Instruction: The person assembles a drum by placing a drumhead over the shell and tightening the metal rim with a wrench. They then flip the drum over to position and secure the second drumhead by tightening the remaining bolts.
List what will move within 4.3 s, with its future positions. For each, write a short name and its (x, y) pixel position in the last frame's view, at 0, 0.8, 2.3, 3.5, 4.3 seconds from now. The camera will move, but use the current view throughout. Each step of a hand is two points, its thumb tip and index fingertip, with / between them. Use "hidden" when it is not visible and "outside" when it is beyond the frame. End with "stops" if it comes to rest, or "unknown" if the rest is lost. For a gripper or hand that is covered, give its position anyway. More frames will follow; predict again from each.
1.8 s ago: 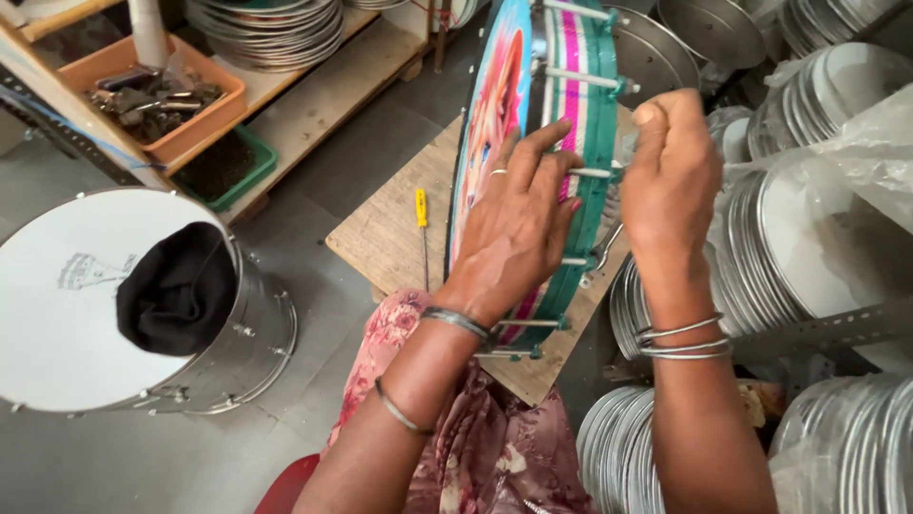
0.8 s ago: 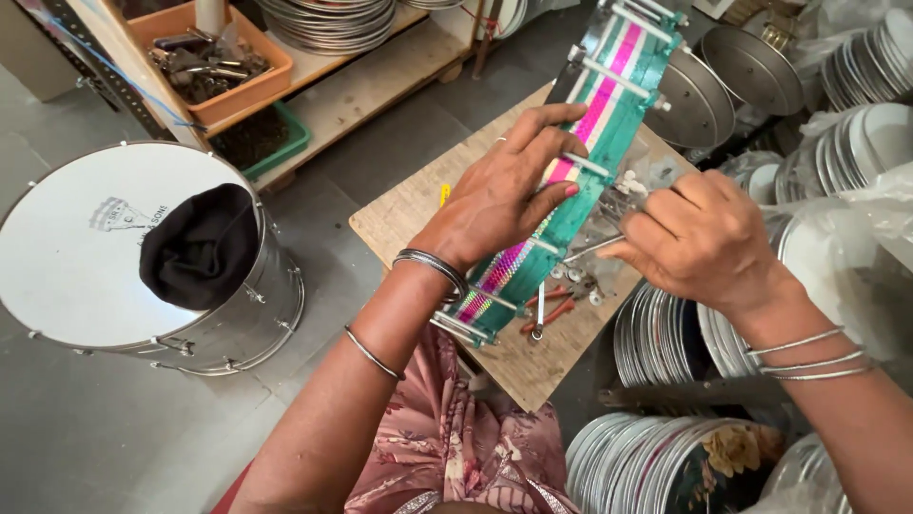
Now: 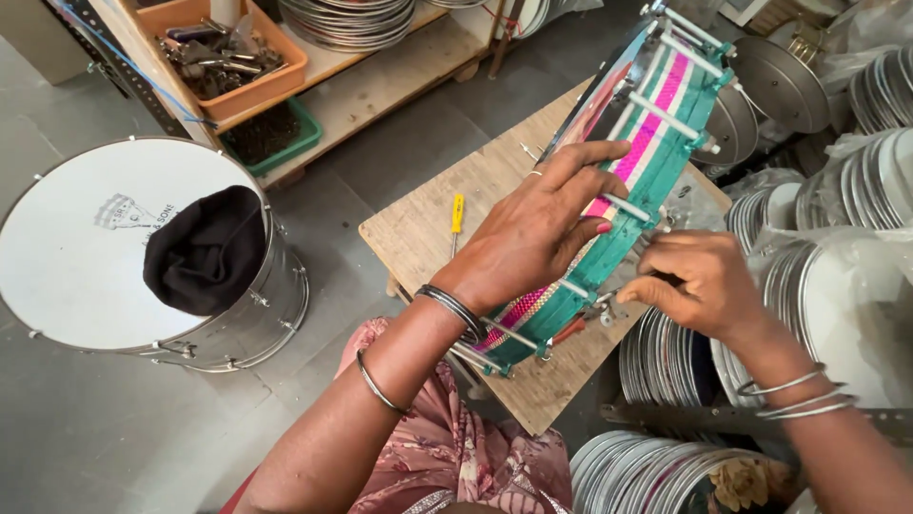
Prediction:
steel wrench: (631, 286) (603, 296) (580, 313) (605, 299) (557, 331)
left hand: (606, 231)/(617, 191) (597, 198)/(611, 185) (611, 148)/(637, 133) (614, 157)/(638, 136) (617, 154)/(641, 141)
right hand: (619, 294)/(647, 286) (615, 304)/(599, 324) (613, 342)/(584, 308) (618, 300)/(603, 287) (556, 348)/(534, 375)

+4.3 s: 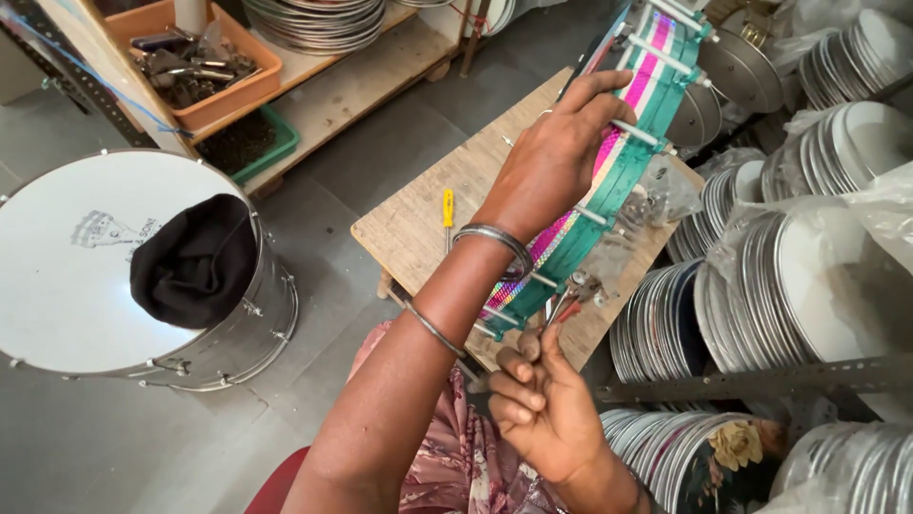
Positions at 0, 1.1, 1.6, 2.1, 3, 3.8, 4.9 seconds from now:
green-rimmed drum with lion print: (596, 164) (593, 168) (581, 160) (578, 158) (584, 150) (593, 167) (567, 165)
steel wrench: (556, 311) (592, 284) (579, 284) (567, 283) (602, 270) hidden (580, 309)
left hand: (605, 131)/(628, 117) (608, 124)/(631, 107) (601, 111)/(623, 94) (605, 106)/(625, 85) (604, 122)/(628, 106) (602, 132)/(629, 115) (607, 131)/(638, 113)
right hand: (557, 328)/(538, 356) (635, 308)/(598, 278) (597, 310)/(579, 285) (581, 315)/(560, 290) (622, 271)/(611, 255) (594, 275)/(586, 271) (614, 349)/(577, 325)

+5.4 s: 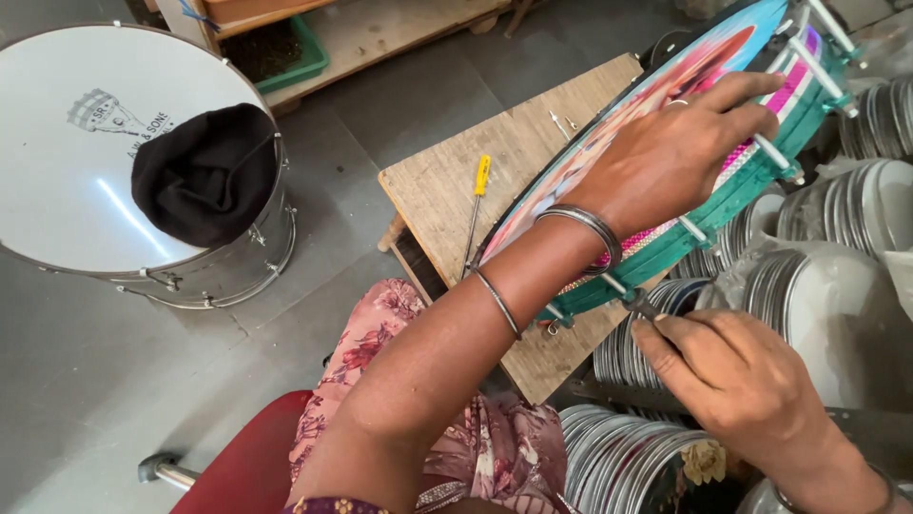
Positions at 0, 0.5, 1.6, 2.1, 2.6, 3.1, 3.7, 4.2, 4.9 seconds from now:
green-rimmed drum with lion print: (668, 157) (692, 156) (560, 244) (608, 232) (676, 216) (778, 191) (744, 193) (728, 186) (718, 182)
steel wrench: (652, 314) (671, 309) hidden hidden hidden (633, 348) (655, 332) (650, 354) (672, 311)
left hand: (724, 144)/(767, 129) (733, 148)/(778, 132) (625, 182)/(616, 173) unknown
right hand: (677, 359)/(646, 323) (697, 328)/(677, 312) (582, 234)/(584, 225) unknown

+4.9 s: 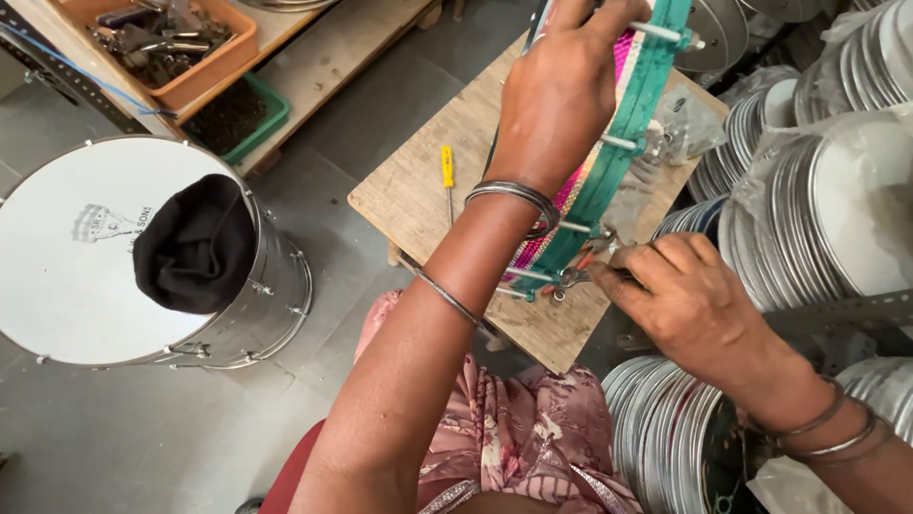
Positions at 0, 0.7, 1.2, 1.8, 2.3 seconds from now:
green-rimmed drum with lion print: (592, 126) (587, 121) (596, 112) (570, 122) (575, 119)
steel wrench: (588, 276) (578, 259) (572, 254) (567, 249) (538, 271)
left hand: (609, 50)/(639, 13) (624, 19)/outside (611, 13)/outside (596, 13)/(584, 16) (595, 16)/outside
right hand: (630, 295)/(593, 266) (618, 259)/(603, 252) (599, 263)/(585, 252) (589, 241)/(582, 231) (549, 278)/(548, 287)

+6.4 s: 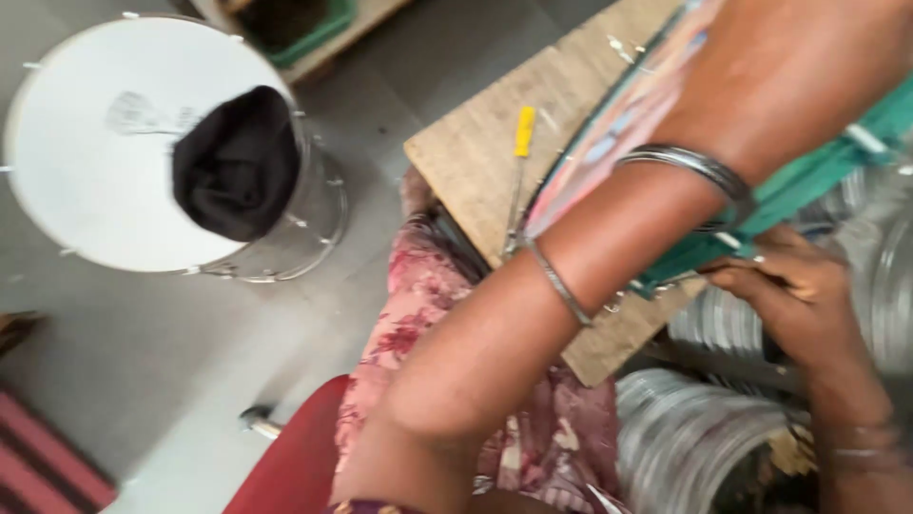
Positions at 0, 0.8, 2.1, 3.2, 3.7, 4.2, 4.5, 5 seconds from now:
green-rimmed drum with lion print: (713, 128) hidden (710, 114) hidden hidden hidden (711, 97) (709, 100)
steel wrench: hidden (651, 315) (631, 389) hidden hidden hidden hidden hidden
right hand: (717, 283)/(716, 267) (665, 333)/(653, 318) (619, 345)/(613, 346) (739, 287)/(724, 280) (623, 306)/(627, 294) (558, 370)/(573, 348) (594, 372)/(618, 352) (767, 241)/(751, 255)

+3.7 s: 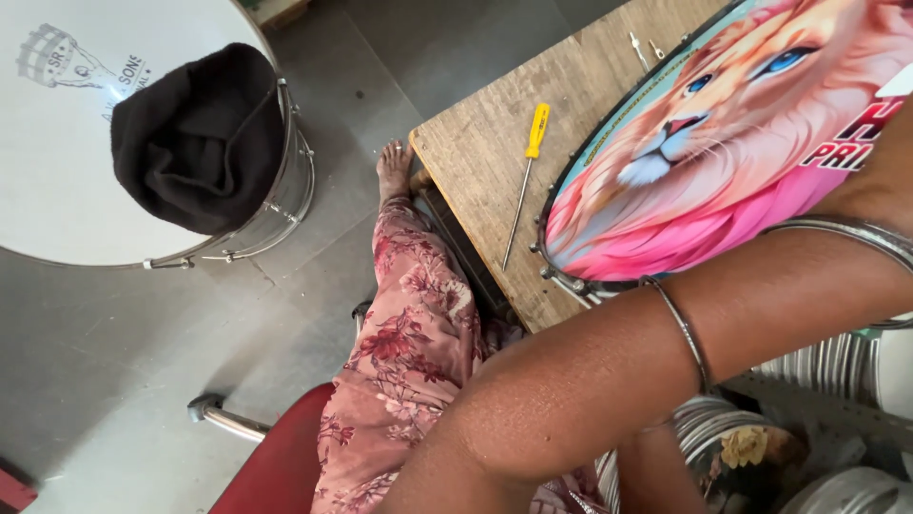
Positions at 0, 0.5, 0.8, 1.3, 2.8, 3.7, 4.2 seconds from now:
green-rimmed drum with lion print: hidden hidden (767, 130) (773, 136) (789, 135) (802, 154) (831, 168)
right hand: (648, 339)/(649, 324) (573, 398)/(585, 372) (625, 415)/(647, 393) (829, 304)/(801, 309) (593, 349)/(614, 323) (683, 412)/(698, 400) (813, 327)/(800, 304)

